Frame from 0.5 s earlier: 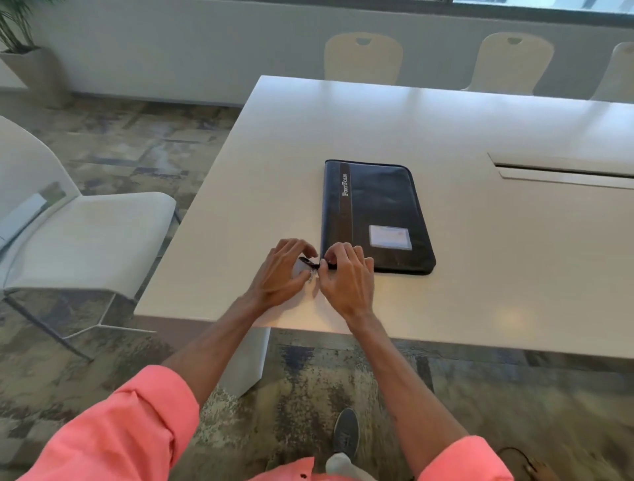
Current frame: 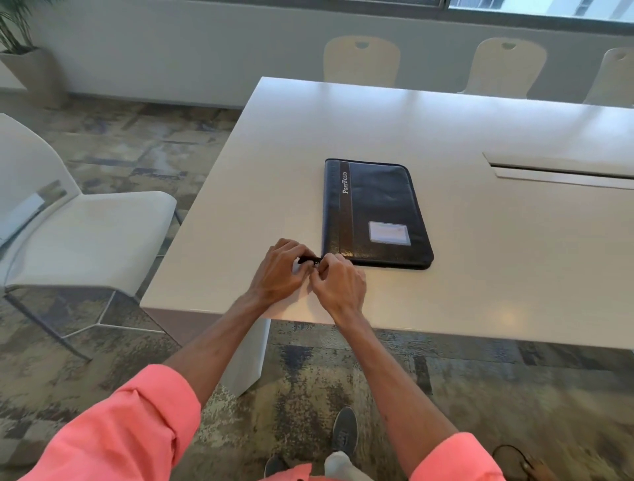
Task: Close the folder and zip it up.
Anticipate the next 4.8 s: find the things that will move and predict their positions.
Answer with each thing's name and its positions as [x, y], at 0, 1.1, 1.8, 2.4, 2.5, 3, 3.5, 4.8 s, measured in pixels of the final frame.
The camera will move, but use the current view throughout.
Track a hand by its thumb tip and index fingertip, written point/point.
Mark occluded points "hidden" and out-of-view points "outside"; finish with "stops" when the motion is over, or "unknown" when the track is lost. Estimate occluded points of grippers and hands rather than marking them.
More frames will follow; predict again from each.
left hand: [308, 262]/[310, 258] [305, 260]/[305, 254] [391, 263]/[394, 233] [385, 262]/[394, 239] [385, 262]/[395, 240] [414, 234]/[410, 220] [425, 231]/[427, 227] [401, 201]/[402, 202]
right hand: [315, 266]/[321, 271] [409, 270]/[409, 274] [414, 270]/[419, 277] [438, 255]/[444, 259] [438, 250]/[443, 254] [434, 248]/[434, 246] [435, 246]/[443, 246] [420, 187]/[424, 190]

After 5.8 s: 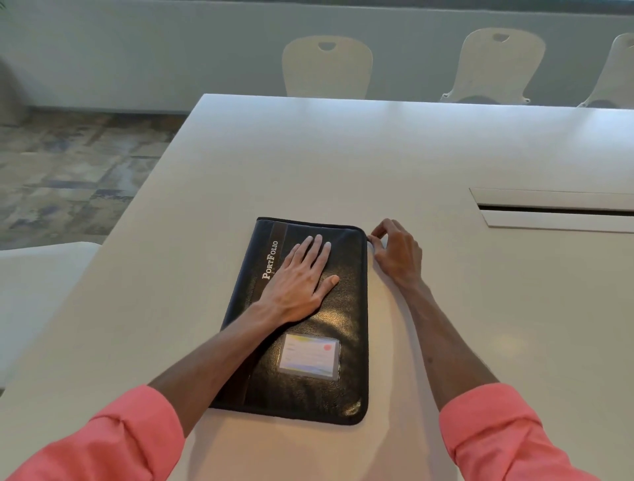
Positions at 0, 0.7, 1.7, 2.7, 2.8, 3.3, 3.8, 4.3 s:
black zippered portfolio folder: [304, 311] [300, 315] [301, 316] [298, 324] [299, 323] [300, 320] [294, 314] [294, 317]
left hand: [335, 276]/[326, 241] [326, 258]/[316, 229] [321, 255]/[295, 221] [309, 269]/[290, 231] [306, 269]/[290, 232] [305, 272]/[291, 236] [293, 265]/[284, 234] [276, 270]/[267, 242]
right hand: [371, 236]/[378, 238] [359, 225]/[361, 227] [351, 220]/[354, 222] [283, 212]/[286, 212] [271, 211]/[274, 212] [256, 211]/[260, 210] [293, 217]/[285, 196] [301, 277]/[315, 250]

